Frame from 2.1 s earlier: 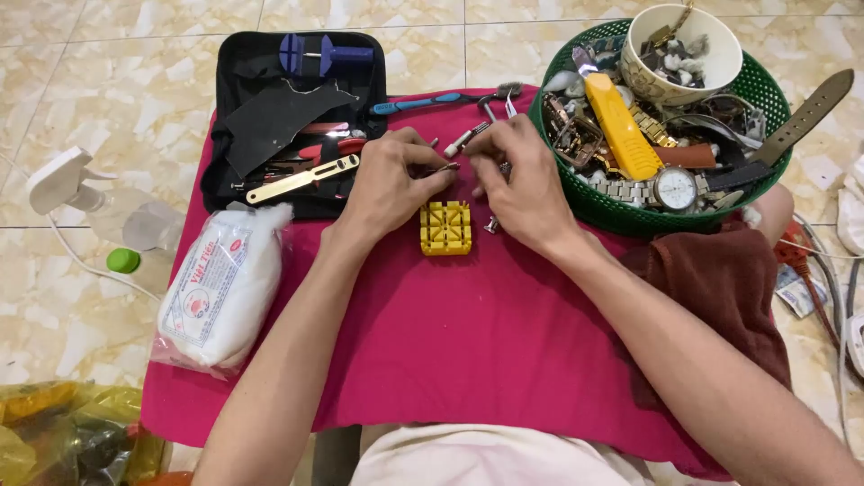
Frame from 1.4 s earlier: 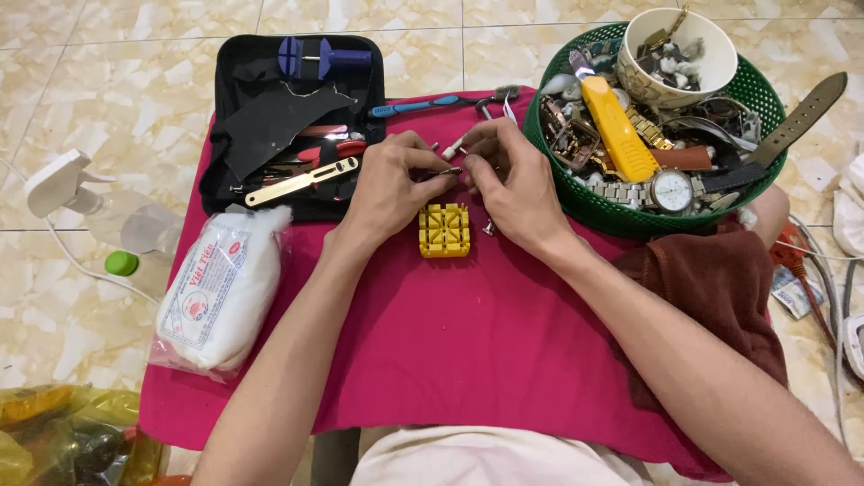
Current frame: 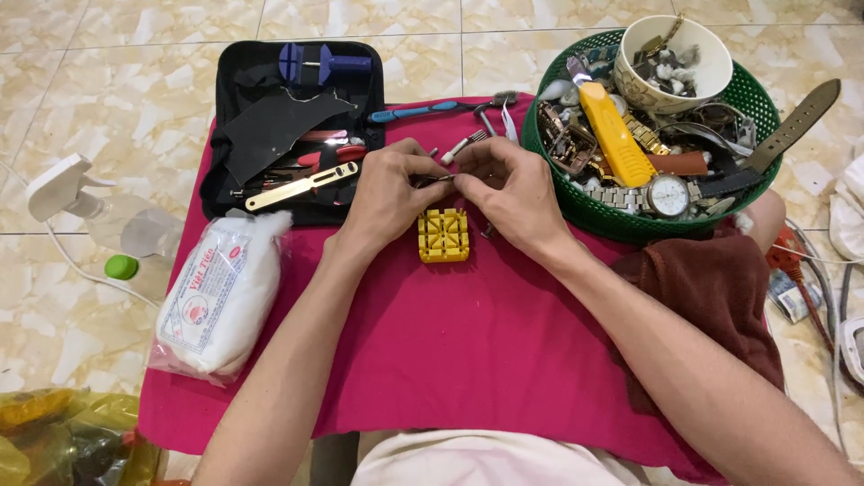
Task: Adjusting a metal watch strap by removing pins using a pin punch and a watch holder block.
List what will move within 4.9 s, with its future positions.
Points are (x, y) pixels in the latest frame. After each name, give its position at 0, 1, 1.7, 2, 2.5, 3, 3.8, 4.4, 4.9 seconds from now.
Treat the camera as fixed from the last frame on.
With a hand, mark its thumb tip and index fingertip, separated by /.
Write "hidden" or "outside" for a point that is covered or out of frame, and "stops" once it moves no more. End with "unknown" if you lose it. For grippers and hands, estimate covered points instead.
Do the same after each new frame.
small watchmaker's hammer: (455, 153) (455, 153) (455, 153) (455, 153) (455, 153) (474, 170) (479, 166) (479, 165) (473, 168)
left hand: (450, 186)/(451, 177) (453, 187)/(455, 178) (451, 187)/(453, 178) (448, 179)/(449, 169) (452, 186)/(455, 177) (445, 176)/(447, 167) stops
right hand: (458, 177)/(456, 158) (462, 172)/(470, 149) (459, 181)/(447, 177) (485, 164)/(474, 159) (491, 186)/(496, 177) (487, 184)/(500, 177) (486, 175)/(483, 172) (493, 177)/(483, 169) (491, 179)/(482, 176)

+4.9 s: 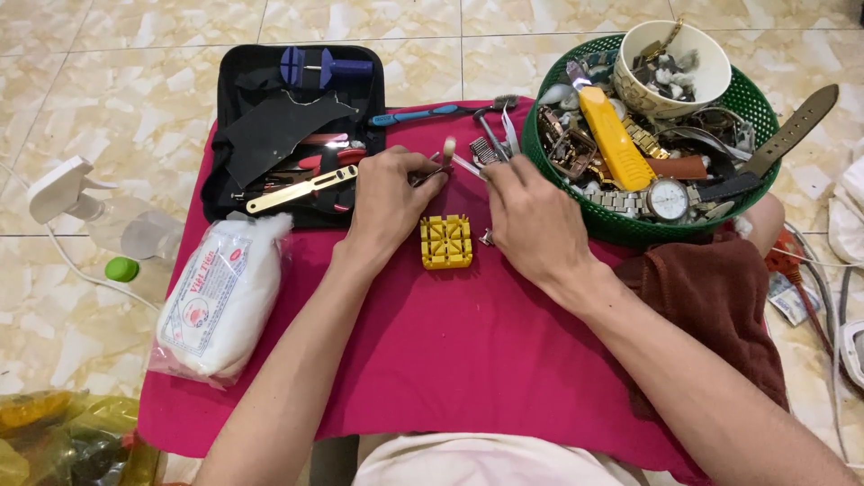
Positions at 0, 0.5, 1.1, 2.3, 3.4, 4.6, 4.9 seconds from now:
small watchmaker's hammer: (477, 171) (476, 169) (472, 177) (468, 179) hidden (474, 190) (474, 190)
rose-gold metal watch: (425, 175) (427, 176) (423, 177) (408, 161) (440, 163) (429, 168) (436, 178)
left hand: (439, 177)/(442, 168) (441, 177)/(442, 168) (441, 179)/(440, 167) (425, 142)/(437, 144) (431, 129)/(438, 121) (454, 169)/(463, 159) (465, 171)/(472, 164)
right hand: (493, 182)/(484, 179) (494, 180)/(483, 175) (484, 188)/(479, 181) (479, 211)/(456, 197) (465, 190)/(493, 134) (491, 239)/(478, 220) (478, 238)/(474, 222)

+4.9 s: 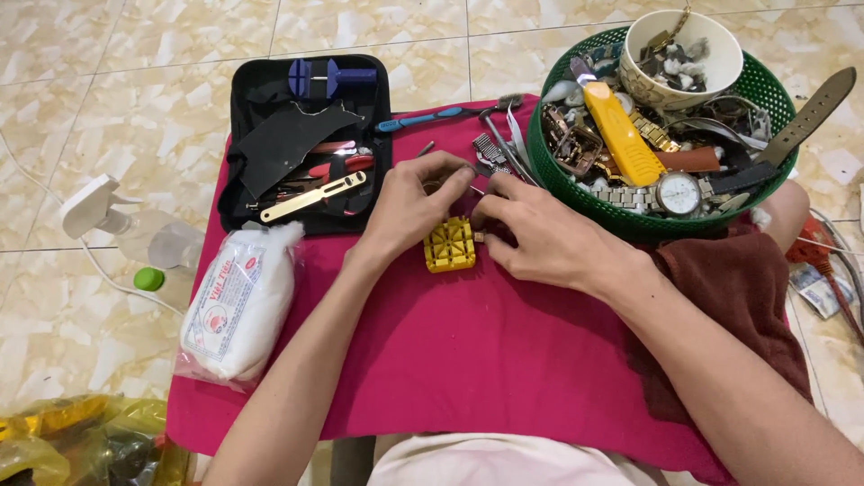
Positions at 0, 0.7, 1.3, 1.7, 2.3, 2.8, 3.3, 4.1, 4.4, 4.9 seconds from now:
small metal strap clasp piece: (479, 236) (486, 184) (480, 173) (480, 178) (479, 175) (482, 186) (478, 184) (478, 177) stops
left hand: (469, 172)/(476, 165) (472, 184)/(481, 174) (471, 176)/(475, 169) (471, 182)/(472, 180) (467, 179)/(469, 178) (469, 188)/(472, 186) (460, 189)/(471, 161) (452, 181)/(463, 160) (461, 185)/(465, 147) (466, 190)/(466, 172)
right hand: (484, 239)/(480, 223) (499, 171)/(483, 170) (490, 173)/(475, 169) (489, 178)/(473, 160) (490, 178)/(476, 166) (491, 174)/(476, 170) (492, 178)/(475, 163) (486, 184)/(476, 163) (486, 176)/(480, 166) (486, 174)/(482, 166)

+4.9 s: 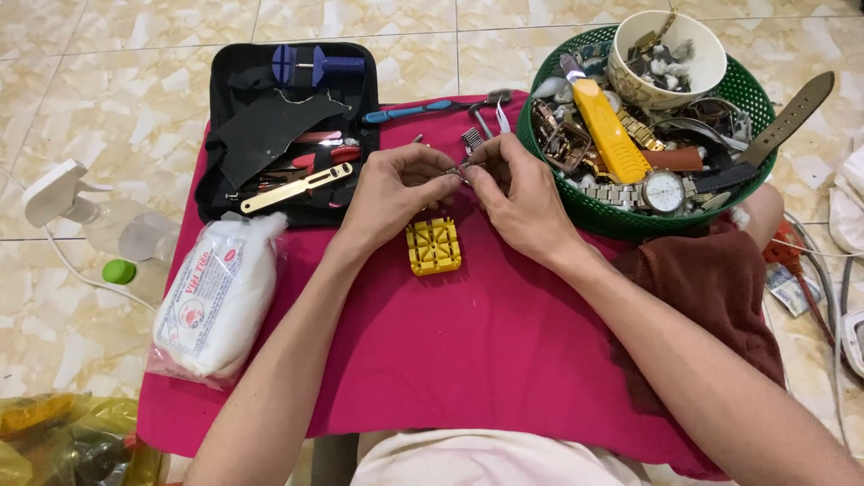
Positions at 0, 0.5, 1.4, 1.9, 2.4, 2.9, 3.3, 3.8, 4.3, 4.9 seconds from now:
rose-gold metal watch: (432, 177) (432, 179) (435, 184) (436, 194) (424, 192) (427, 191) (424, 192) (418, 193) (418, 192) hidden
small metal strap clasp piece: (462, 170) (461, 175) (466, 183) (467, 198) hidden hidden hidden hidden hidden (455, 204)
silver tweezers: (504, 119) (504, 119) (504, 119) (504, 119) (504, 119) (507, 142) (507, 130) stops
slim steel pin tool: (483, 126) (483, 126) (483, 126) (483, 126) (483, 126) (492, 143) (488, 131) stops
silver tweezers: hidden hidden hidden hidden hidden hidden hidden (466, 185) (484, 158) hidden
left hand: (455, 184)/(455, 166) (456, 188)/(461, 175) (454, 189)/(460, 181) (462, 197)/(465, 191) (442, 203)/(443, 201) (447, 200)/(443, 195) (444, 201)/(442, 197) (437, 204)/(437, 206) (436, 201)/(436, 204) (466, 279)/(460, 226)
right hand: (475, 168)/(471, 160) (469, 177)/(467, 168) (473, 184)/(464, 177) (478, 209)/(487, 201) (473, 224)/(475, 213) (475, 223)/(466, 193) (468, 223)/(450, 194) (468, 235)/(455, 223) (505, 180)/(488, 175) (474, 148)/(459, 138)

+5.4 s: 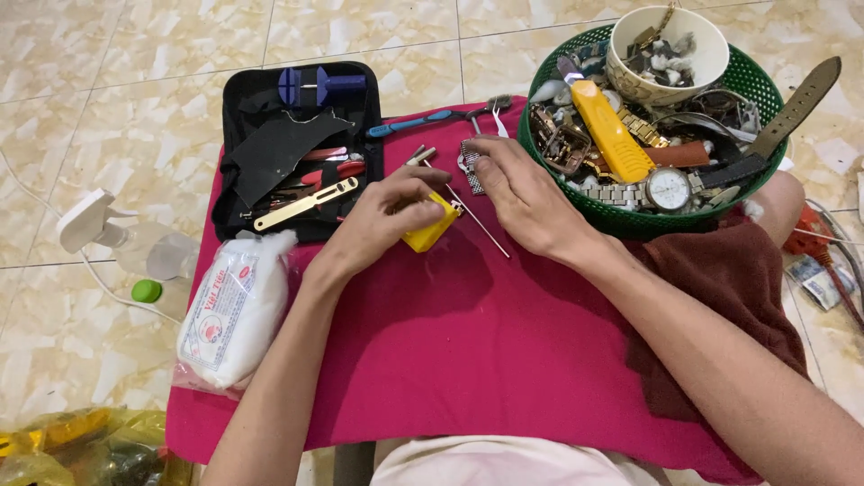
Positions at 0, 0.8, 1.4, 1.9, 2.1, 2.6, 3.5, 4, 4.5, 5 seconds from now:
yellow watch holder block: (429, 223) (431, 259) (466, 193) (418, 141) (413, 138) (400, 128) (392, 135) stops
left hand: (446, 211)/(449, 207) (392, 154)/(441, 193) (469, 230)/(454, 171) (437, 169)/(400, 114) (424, 158)/(392, 112) (410, 152)/(376, 103) (427, 158)/(435, 146) (464, 192)/(480, 179) (459, 191)/(480, 170) (402, 173)/(435, 144)
right hand: (479, 161)/(460, 144) (447, 266)/(426, 250) (482, 207)/(469, 160) (468, 217)/(455, 197) (465, 216)/(454, 202) (466, 211)/(454, 200) (487, 221)/(481, 214) (502, 192)/(495, 182) (513, 173)/(508, 167) (409, 302)/(415, 239)

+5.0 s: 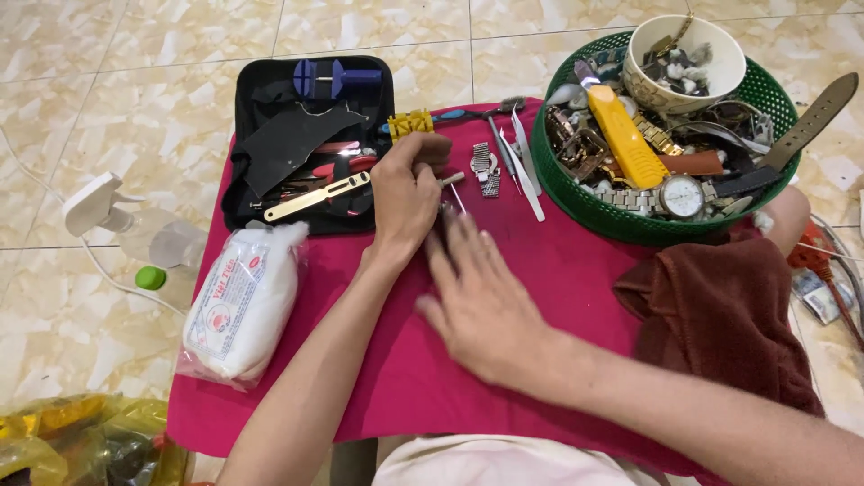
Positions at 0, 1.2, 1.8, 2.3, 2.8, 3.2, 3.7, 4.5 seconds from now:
rose-gold metal watch: (431, 210) (431, 210) (431, 210) (431, 210) (427, 207) (427, 180) (426, 174) (428, 170)
left hand: (416, 170)/(451, 143) (432, 166)/(458, 151) (432, 166)/(458, 154) (420, 161)/(448, 146) (438, 225)/(443, 199) (444, 198)/(450, 173) (440, 180)/(445, 161) (441, 181)/(451, 143)
right hand: (419, 300)/(428, 236) (515, 196)/(511, 197) (521, 205)/(517, 198) (522, 202)/(524, 198) (484, 200)/(469, 199) (487, 204)/(470, 203) (471, 207)/(454, 194) (471, 191)/(467, 186)

